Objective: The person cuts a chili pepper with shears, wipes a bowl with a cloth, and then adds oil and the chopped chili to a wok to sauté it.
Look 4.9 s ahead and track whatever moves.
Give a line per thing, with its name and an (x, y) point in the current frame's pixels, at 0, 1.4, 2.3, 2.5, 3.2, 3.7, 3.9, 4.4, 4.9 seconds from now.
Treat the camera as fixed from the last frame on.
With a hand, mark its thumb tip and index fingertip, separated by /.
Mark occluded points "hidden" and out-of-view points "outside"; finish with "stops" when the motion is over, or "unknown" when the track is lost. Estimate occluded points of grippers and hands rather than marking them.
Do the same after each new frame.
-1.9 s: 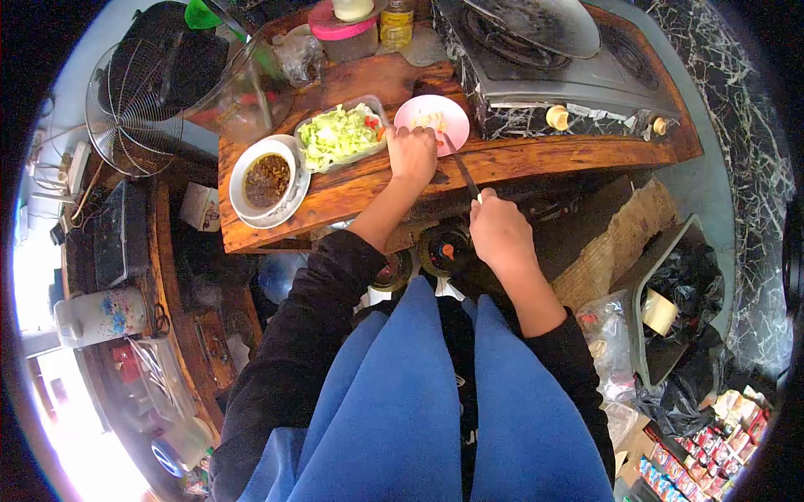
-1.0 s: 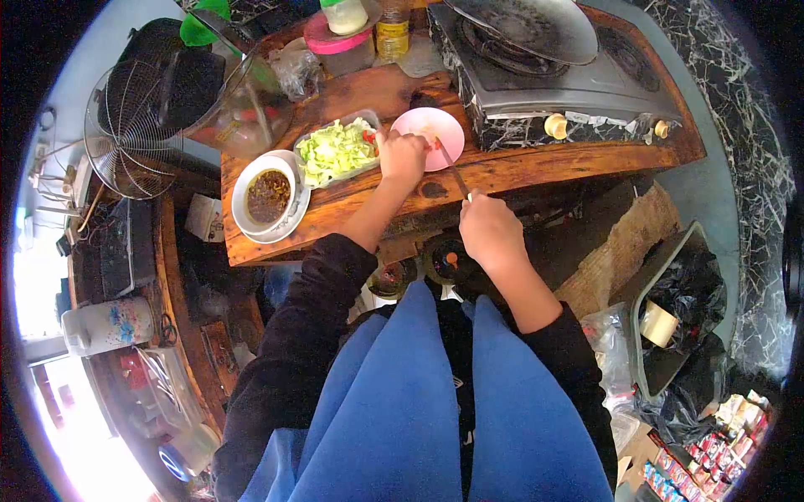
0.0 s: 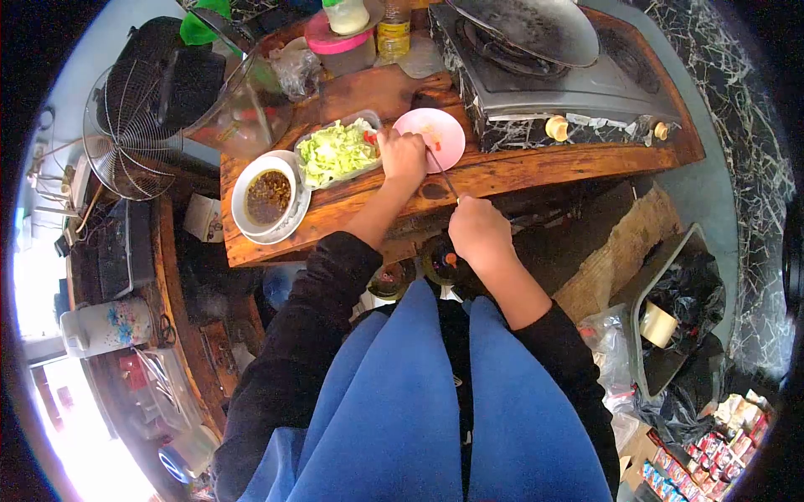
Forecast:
kitchen knife with pale handle: (446, 178) (450, 182) (455, 169) (454, 168) (434, 170) (458, 176) (467, 160) (463, 172) (459, 172)
red chili pepper: hidden hidden hidden hidden (385, 109) (434, 131) (438, 129) (441, 140) (440, 141)
left hand: (417, 145)/(413, 148) (411, 135)/(408, 136) (373, 146)/(366, 140) (373, 153)/(372, 144) (390, 113)/(384, 109) (434, 134)/(428, 132) (436, 128)/(428, 126) (432, 144)/(428, 142) (432, 143)/(429, 141)
right hand: (466, 210)/(465, 211) (471, 215)/(471, 219) (469, 202)/(478, 205) (470, 201)/(479, 207) (451, 198)/(460, 202) (484, 200)/(485, 204) (487, 188)/(493, 190) (481, 200)/(486, 205) (474, 201)/(481, 204)

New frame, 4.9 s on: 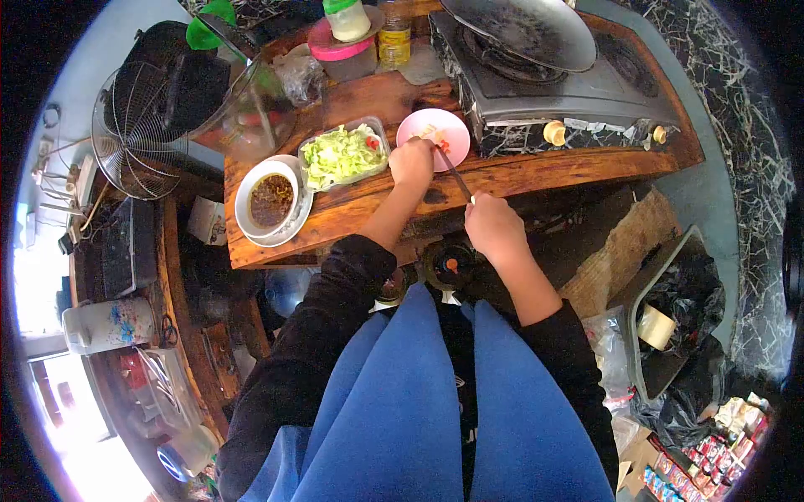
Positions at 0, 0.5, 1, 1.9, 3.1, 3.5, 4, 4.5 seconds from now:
pink bowl: (435, 138) (435, 138) (435, 138) (435, 138) (435, 138) (435, 138) (435, 148) (433, 157)
left hand: (431, 149)/(429, 147) (428, 150)/(425, 149) (429, 147)/(425, 147) (429, 152)/(422, 151) (425, 133)/(418, 134) (437, 159)/(435, 162) (425, 163)/(424, 166) (404, 148)/(397, 152)

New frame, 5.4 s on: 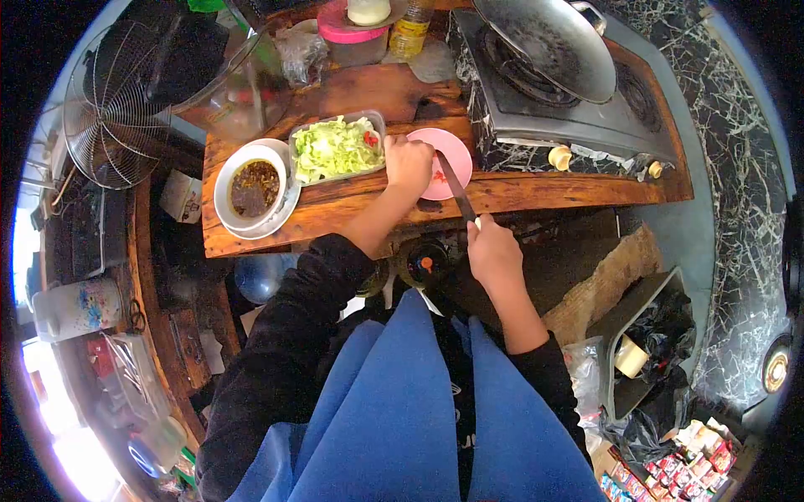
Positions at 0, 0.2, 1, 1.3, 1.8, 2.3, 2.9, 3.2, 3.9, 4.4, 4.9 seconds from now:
kitchen knife with pale handle: (457, 191) (455, 191) (454, 187) (456, 188) (467, 193) (472, 201) (459, 232) (462, 238) (320, 151) (343, 86) (345, 113)
red chili pepper: hidden hidden hidden hidden hidden hidden (369, 116) (354, 155) (322, 254) (264, 300) (238, 374)
left hand: (424, 155)/(423, 157) (422, 151)/(420, 153) (427, 154)/(425, 152) (426, 152)/(421, 151) (379, 114)/(383, 109) (376, 139)/(362, 128) (366, 121)/(370, 108) (412, 183)/(443, 175) (310, 253)/(322, 242) (258, 304)/(261, 294) (235, 380)/(237, 371)
right hand: (474, 225)/(483, 232) (470, 226)/(480, 233) (473, 223)/(474, 228) (473, 222)/(475, 229) (482, 227)/(490, 235) (488, 240)/(499, 241) (472, 293)/(478, 262) (473, 297)/(476, 269) (371, 224)/(370, 184) (404, 100)/(391, 76) (364, 105)/(364, 87)

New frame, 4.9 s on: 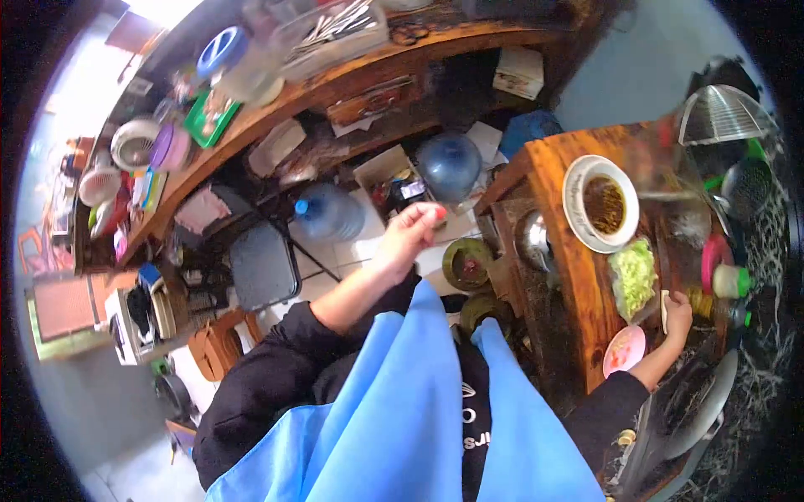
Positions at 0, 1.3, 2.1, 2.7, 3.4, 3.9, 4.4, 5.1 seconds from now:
kitchen knife with pale handle: (663, 286) (675, 300) stops
black kitchen shears: (404, 34) (464, 147) (584, 377) (596, 373) stops
red chili pepper: (440, 213) (380, 138) (621, 361) stops
left hand: (433, 212)/(441, 211) (374, 139)/(387, 132) (624, 357)/(621, 356) (622, 357)/(620, 355) (623, 356)/(620, 354) (624, 351)/(623, 348) (622, 354)/(620, 352) (619, 354)/(618, 351)
right hand: (665, 297)/(675, 291) (443, 152)/(447, 160) (591, 369)/(573, 373) (608, 366)/(582, 364) (609, 365)/(577, 371) (606, 364)/(575, 371) (609, 365)/(577, 373) (605, 364)/(572, 365)

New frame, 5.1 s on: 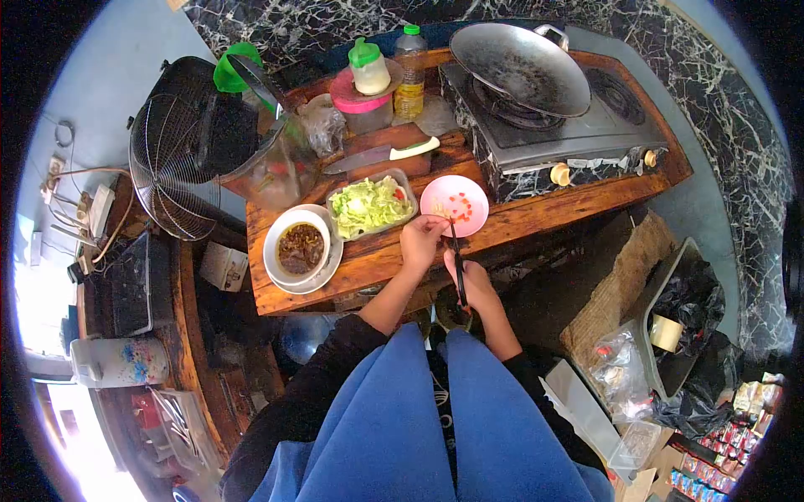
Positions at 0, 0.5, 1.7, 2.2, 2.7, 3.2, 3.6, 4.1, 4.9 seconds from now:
pink bowl: (455, 206) (455, 206) (455, 206) (456, 205) (469, 219) (457, 214) stops
black kitchen shears: (457, 261) (459, 263) (459, 259) (497, 228) (509, 232) (495, 233) (499, 243) (488, 242) (460, 259)
red chili pepper: (400, 193) (400, 193) (400, 193) (400, 193) (400, 193) (403, 195) (407, 197) (412, 199) (450, 225)
left hand: (446, 222)/(444, 221) (442, 220)/(441, 221) (446, 219)/(443, 218) (438, 220)/(434, 215) (433, 229)/(422, 224) (395, 180)/(395, 178) (401, 196)/(401, 191) (408, 201)/(408, 194) (443, 226)/(449, 224)
right hand: (446, 252)/(455, 280) (447, 255)/(461, 282) (448, 253)/(463, 278) (483, 218)/(486, 229) (491, 236)/(501, 237) (480, 231)/(485, 237) (484, 238)/(488, 245) (471, 237)/(478, 241) (449, 252)/(458, 270)

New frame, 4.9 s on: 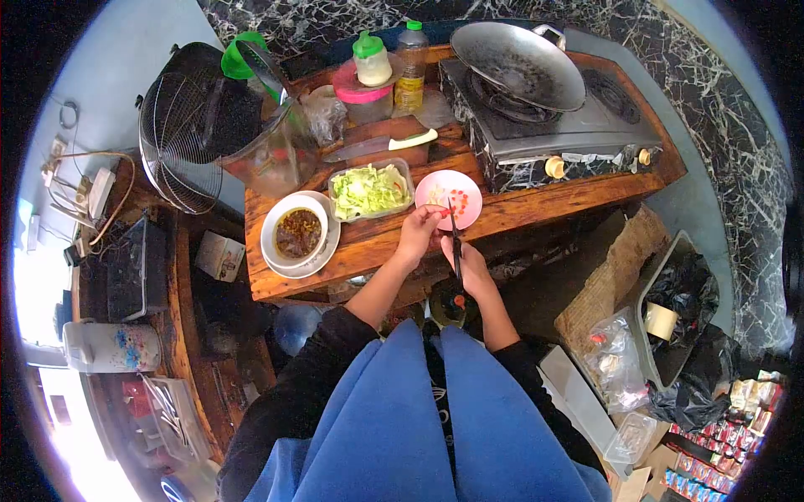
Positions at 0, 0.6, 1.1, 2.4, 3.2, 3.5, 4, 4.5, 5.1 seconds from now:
black kitchen shears: (456, 245) (451, 248) (449, 249) (452, 252) (451, 254) (452, 255) (456, 255) (456, 255) (438, 262)
left hand: (440, 212)/(445, 211) (434, 211)/(438, 209) (433, 211)/(435, 208) (435, 209)/(435, 208) (440, 211)/(440, 210) (439, 209)/(439, 210) (442, 212)/(443, 212) (438, 205)/(437, 205) (431, 261)/(433, 259)
right hand: (445, 236)/(453, 256) (440, 240)/(446, 267) (437, 245)/(450, 268) (440, 249)/(452, 273) (440, 249)/(454, 270) (442, 249)/(455, 273) (444, 249)/(460, 276) (442, 248)/(457, 273) (434, 273)/(449, 281)

